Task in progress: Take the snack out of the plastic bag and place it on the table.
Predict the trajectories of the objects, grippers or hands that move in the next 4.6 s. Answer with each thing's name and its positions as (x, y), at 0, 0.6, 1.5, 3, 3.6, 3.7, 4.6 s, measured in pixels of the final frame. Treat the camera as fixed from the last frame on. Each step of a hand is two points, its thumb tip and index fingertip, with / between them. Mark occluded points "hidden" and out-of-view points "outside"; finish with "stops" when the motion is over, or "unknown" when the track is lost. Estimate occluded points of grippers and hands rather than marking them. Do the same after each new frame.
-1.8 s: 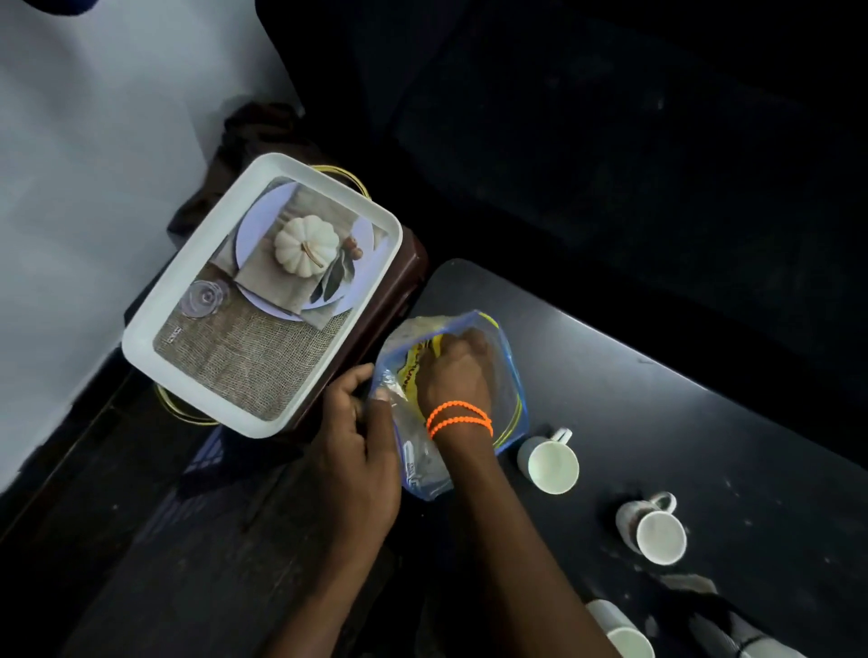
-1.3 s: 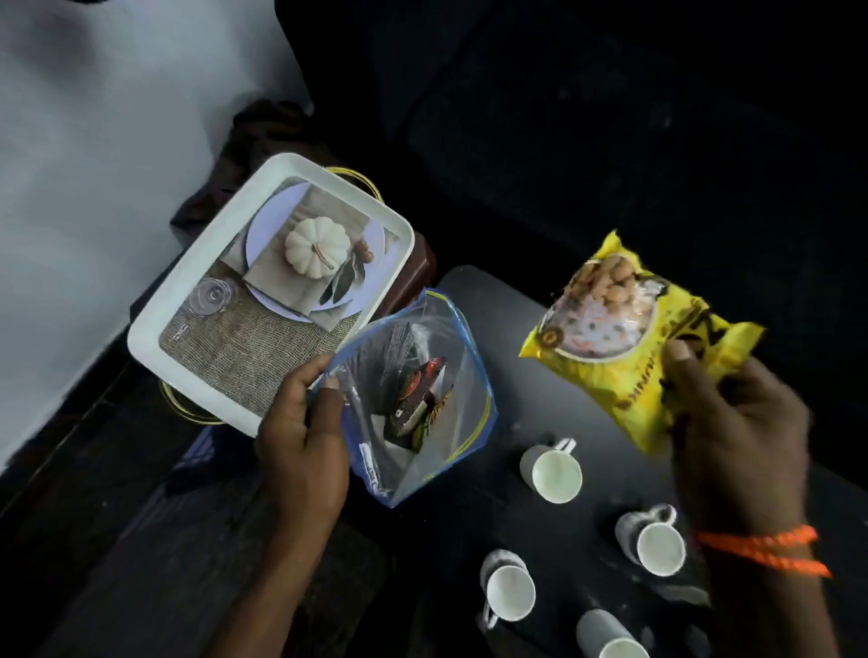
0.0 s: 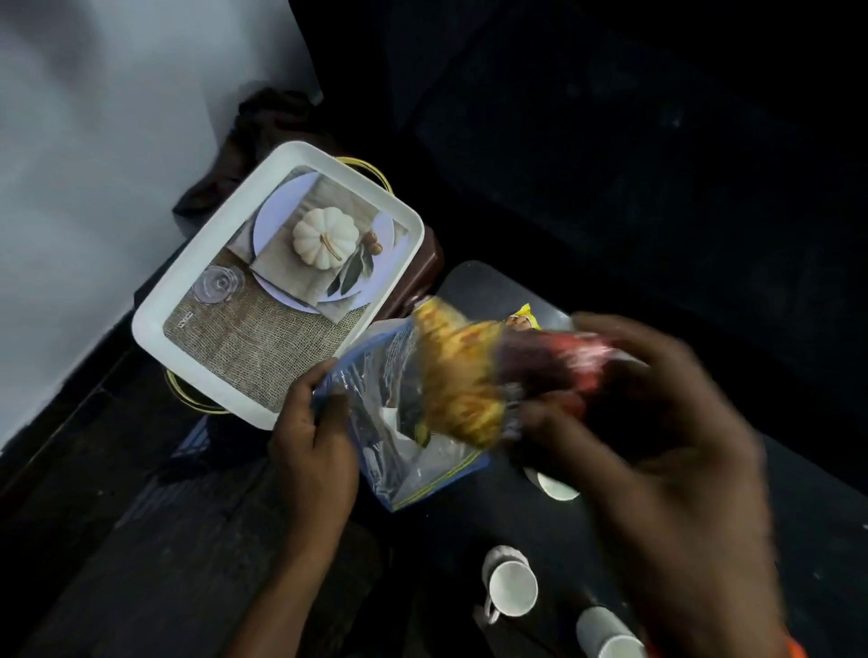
clear zip bag with blue rim: (393, 418) (437, 423) (388, 421) (627, 420) (858, 603) outside outside
maroon mixture snack packet: (505, 370) (491, 400) stops
green snack packet: (430, 418) (430, 418) (461, 391) hidden (680, 463) stops
left hand: (337, 391)/(337, 365) (370, 402)/(372, 370) (339, 389)/(346, 359) (648, 414)/(651, 412) outside outside outside
right hand: (521, 418)/(563, 326) (544, 360)/(576, 329) (449, 429)/(458, 353) (639, 453)/(629, 451) (822, 631)/outside outside outside

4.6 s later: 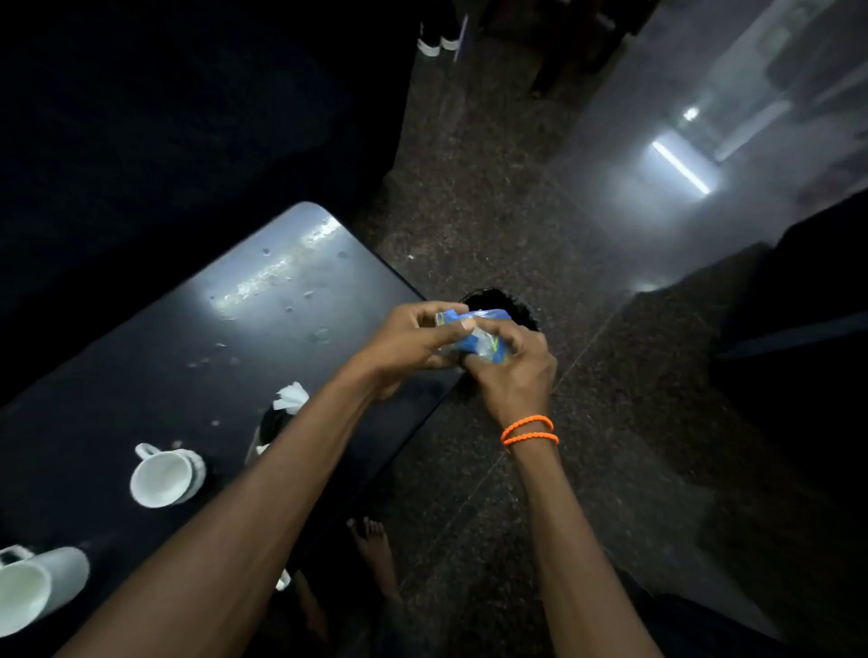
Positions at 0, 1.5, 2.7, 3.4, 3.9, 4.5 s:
left hand: (471, 327)/(466, 317) (16, 378)/(1, 360) outside (2, 456)/outside outside outside
right hand: (465, 359)/(475, 326) (197, 317)/(188, 252) outside/(2, 408) (24, 455)/(16, 417) outside outside

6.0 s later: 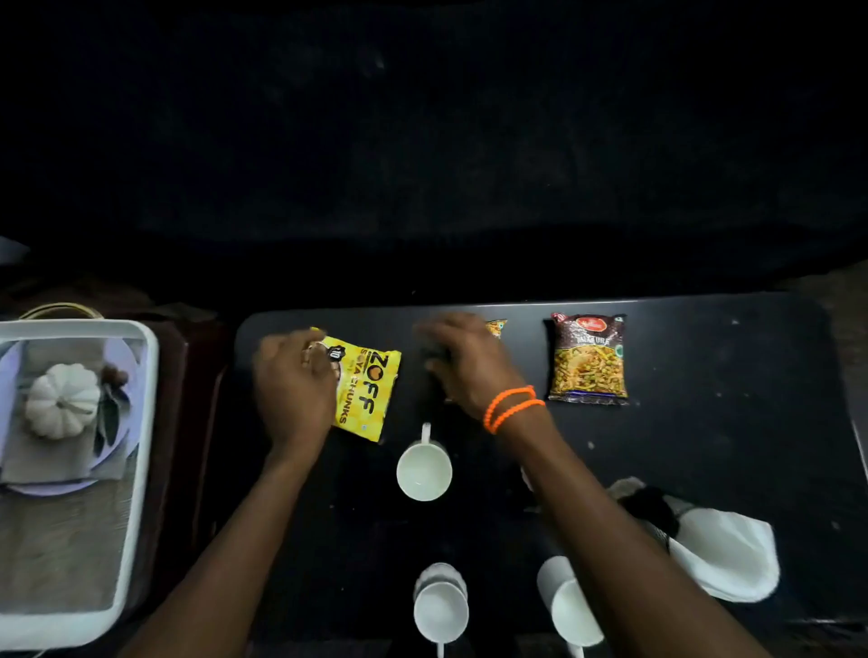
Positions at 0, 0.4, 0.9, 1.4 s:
green snack packet: (494, 330) (494, 330) (494, 330) (459, 363)
left hand: (318, 353)/(319, 342) (351, 376)/(344, 349) (340, 378)/(347, 337) (373, 379)/(361, 329)
right hand: (434, 361)/(420, 324) (389, 369)/(376, 337) (375, 389)/(378, 343) (481, 365)/(473, 332)

